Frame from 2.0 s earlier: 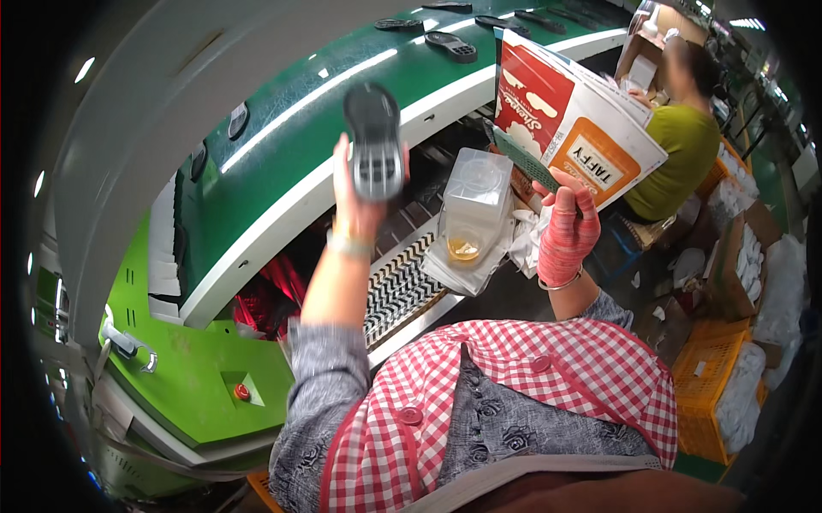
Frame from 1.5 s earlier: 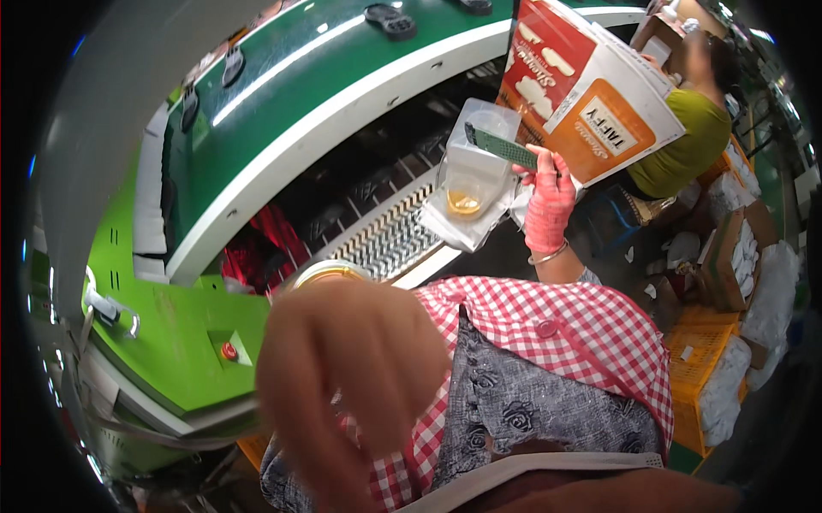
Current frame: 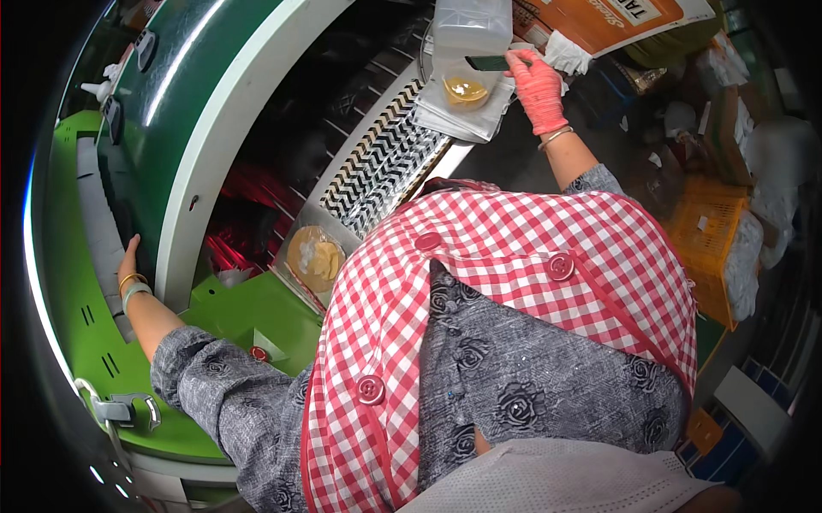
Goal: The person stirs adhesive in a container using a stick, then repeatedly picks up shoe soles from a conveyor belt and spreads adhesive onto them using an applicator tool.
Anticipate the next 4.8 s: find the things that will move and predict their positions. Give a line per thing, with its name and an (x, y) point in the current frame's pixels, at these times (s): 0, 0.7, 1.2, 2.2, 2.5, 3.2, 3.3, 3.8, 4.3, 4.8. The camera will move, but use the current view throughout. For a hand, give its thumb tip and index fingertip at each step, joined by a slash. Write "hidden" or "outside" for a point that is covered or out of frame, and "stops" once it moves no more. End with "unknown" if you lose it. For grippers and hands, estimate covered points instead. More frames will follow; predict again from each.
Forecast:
black shoe sole: (122, 212) (295, 159) (372, 177) (385, 165) (387, 164) (365, 136) (363, 133) (362, 134) (393, 157) (419, 184)
green applicator brush: (496, 63) (479, 75) (468, 77) (401, 96) (394, 100) (401, 129) (400, 135) (410, 168) (400, 187) (375, 207)
left hand: (133, 233)/(135, 253) (290, 208)/(298, 168) (351, 198)/(361, 168) (318, 210)/(369, 157) (315, 210)/(370, 152) (300, 179)/(349, 126) (300, 174)/(347, 122) (302, 174)/(340, 117) (312, 166)/(381, 128) (332, 168)/(397, 149)
right hand: (509, 58)/(509, 56) (485, 69)/(488, 66) (483, 67)/(480, 65) (436, 62)/(418, 73) (427, 64)/(418, 78) (419, 96)/(411, 107) (418, 103)/(410, 114) (422, 132)/(415, 141) (395, 142)/(390, 157) (338, 180)/(355, 184)

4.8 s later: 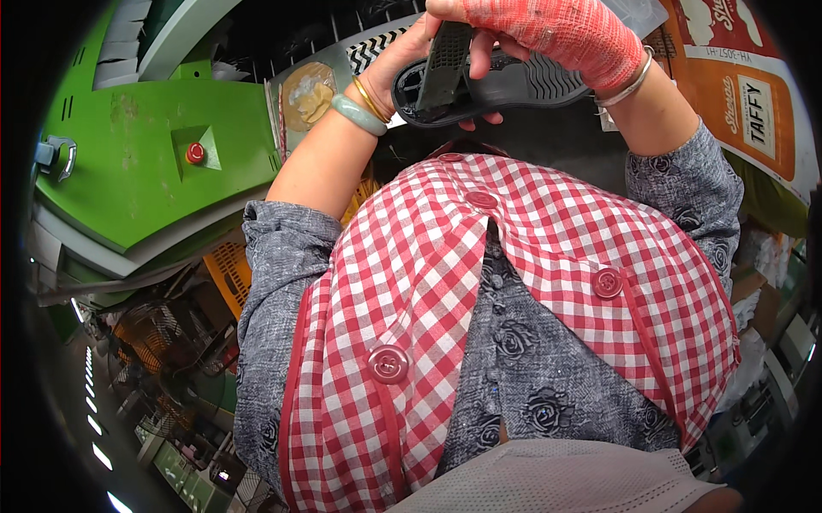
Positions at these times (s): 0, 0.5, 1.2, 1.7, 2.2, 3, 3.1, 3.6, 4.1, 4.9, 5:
black shoe sole: (495, 83) (495, 88) (407, 12) (426, 54) (420, 5) (413, 4) (425, 13) (439, 24) (429, 21) (426, 24) (428, 28)
green applicator brush: (447, 59) (495, 66) (583, 52) (571, 57) outside outside outside outside (496, 4) (454, 43) (446, 43)
left hand: (422, 6)/(495, 42) (427, 16)/(478, 14) (451, 49)/(442, 7) (465, 60)/(449, 21) outside outside outside outside (504, 22)/outside outside (482, 25)/(487, 16)
right hand: (435, 2)/(442, 25) (508, 4)/(500, 20) (604, 53)/(599, 51) (593, 61)/(583, 61) outside outside outside outside outside (533, 13)/(490, 19) (524, 9)/(485, 18)

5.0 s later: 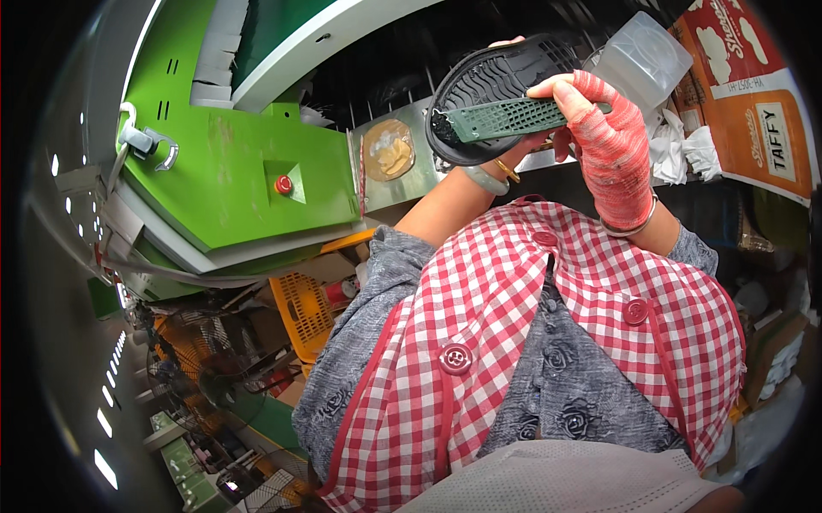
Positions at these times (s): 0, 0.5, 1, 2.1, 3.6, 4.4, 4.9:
black shoe sole: (498, 97) (519, 109) (519, 118) (510, 94) (527, 94) (519, 101) (516, 93)
green applicator brush: (514, 118) (502, 72) (517, 76) (566, 67) (600, 76) (561, 118) (582, 72)
left hand: (541, 94)/(545, 85) (574, 165)/(578, 124) (551, 181)/(561, 123) (469, 91)/(532, 96) (474, 78)/(544, 100) (455, 93)/(529, 119) (481, 93)/(526, 104)
right hand: (567, 89)/(540, 96) (538, 29)/(520, 49) (537, 32)/(532, 49) (599, 64)/(588, 65) (645, 88)/(641, 74) (586, 118)/(578, 112) (605, 87)/(604, 76)

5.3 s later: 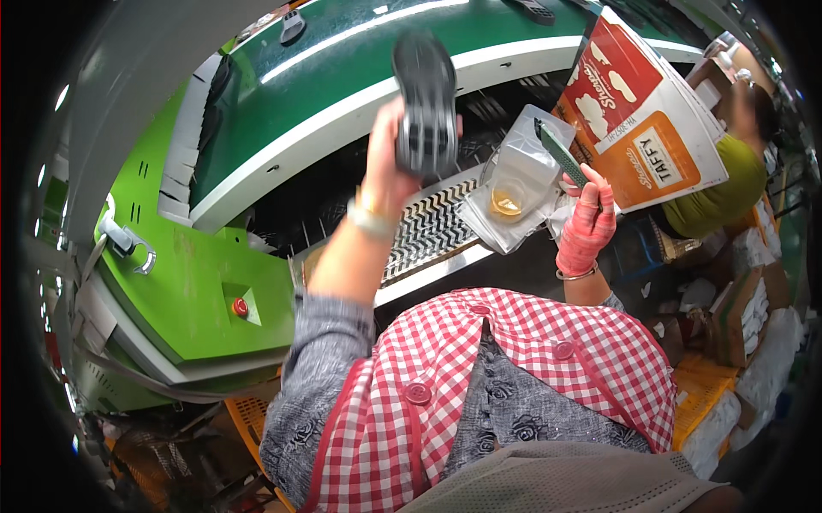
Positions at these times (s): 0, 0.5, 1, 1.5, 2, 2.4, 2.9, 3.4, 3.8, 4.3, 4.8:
green applicator brush: (563, 156) (548, 173) (564, 192) (565, 176) (565, 165) (554, 169) (539, 178) (551, 189) stops
thin red stirring stick: (335, 287) (335, 287) (335, 287) (322, 283) (464, 218) (475, 216) (484, 202) (486, 188) (481, 187) (495, 183) (506, 186)
left hand: (399, 97)/(439, 93) (449, 192)/(443, 181) (346, 272)/(344, 265) (323, 299)/(321, 299) (455, 233)/(458, 220) (478, 231)/(484, 235) (496, 211)/(497, 219) (477, 180)/(475, 181) (461, 175)/(470, 174) (475, 172)/(484, 172) (497, 171)/(490, 172)
right hand: (586, 185)/(581, 170) (572, 174)/(568, 171) (580, 198)/(578, 194) (585, 180)/(581, 175) (588, 167)/(584, 162) (580, 171)/(574, 167) (567, 180)/(560, 175) (581, 191)/(573, 187) stops

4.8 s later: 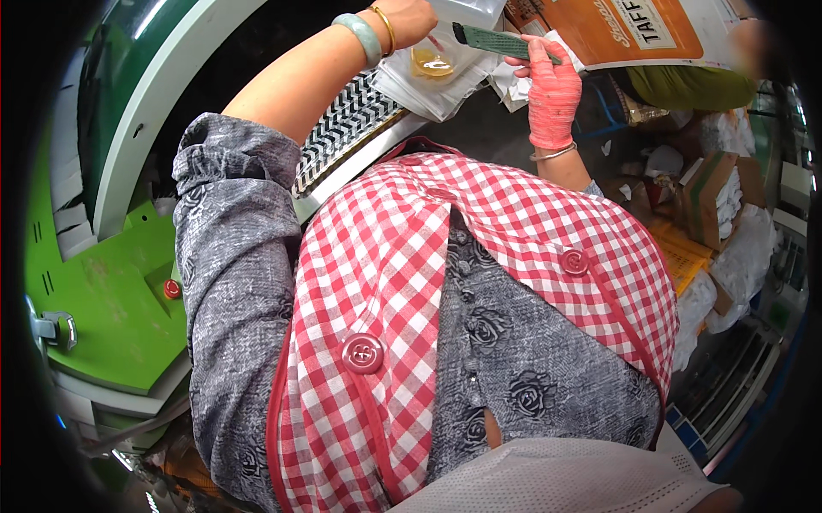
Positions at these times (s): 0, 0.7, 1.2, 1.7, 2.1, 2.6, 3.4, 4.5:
green applicator brush: (497, 42) (462, 42) (450, 47) (462, 46) (461, 47) (461, 48) (503, 62) (510, 78)
thin red stirring stick: (434, 41) (424, 39) (420, 43) (411, 37) (423, 41) (436, 47) (450, 51) (467, 64)
left hand: (421, 30)/(412, 33) (404, 30)/(394, 32) (402, 33)/(399, 34) (400, 31)/(397, 30) (419, 38)/(412, 39) (424, 29)/(420, 30) (438, 44)/(433, 40) (438, 48)/(455, 52)
right hand: (537, 45)/(527, 40) (467, 33)/(471, 30) (451, 37)/(457, 34) (468, 34)/(474, 32) (464, 35)/(471, 31) (460, 44)/(468, 42) (511, 53)/(516, 51) (518, 71)/(523, 69)

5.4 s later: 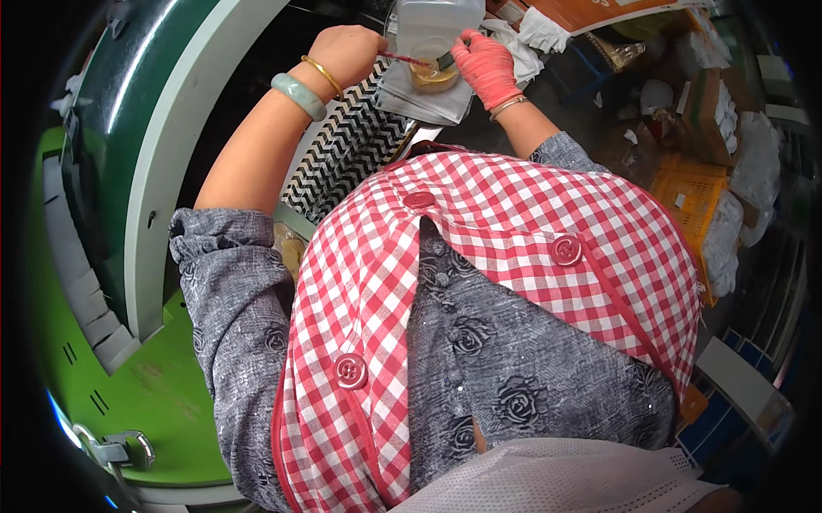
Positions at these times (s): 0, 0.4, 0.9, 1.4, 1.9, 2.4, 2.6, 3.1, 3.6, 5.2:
green applicator brush: (451, 56) (441, 59) (425, 65) (422, 61) (417, 60) (422, 49) (422, 47) (427, 39) (428, 27) (437, 33)
thin red stirring stick: (402, 59) (399, 54) (388, 64) (385, 62) (378, 57) (366, 51) (366, 59) (368, 64) (376, 76) (376, 65)
left hand: (370, 53)/(378, 52) (365, 52)/(374, 51) (354, 64)/(362, 63) (359, 59)/(358, 62) (348, 59)/(357, 59) (333, 64)/(345, 60) (333, 67)/(345, 63) (339, 81)/(345, 77) (357, 102)/(356, 89) (362, 97)/(359, 83)
right hand: (457, 43)/(462, 40) (445, 45)/(450, 42) (428, 51)/(430, 50) (423, 50)/(426, 46) (420, 49)/(422, 47) (428, 37)/(429, 37) (428, 33)/(430, 32) (436, 24)/(437, 25) (438, 16)/(440, 17) (457, 19)/(458, 21)

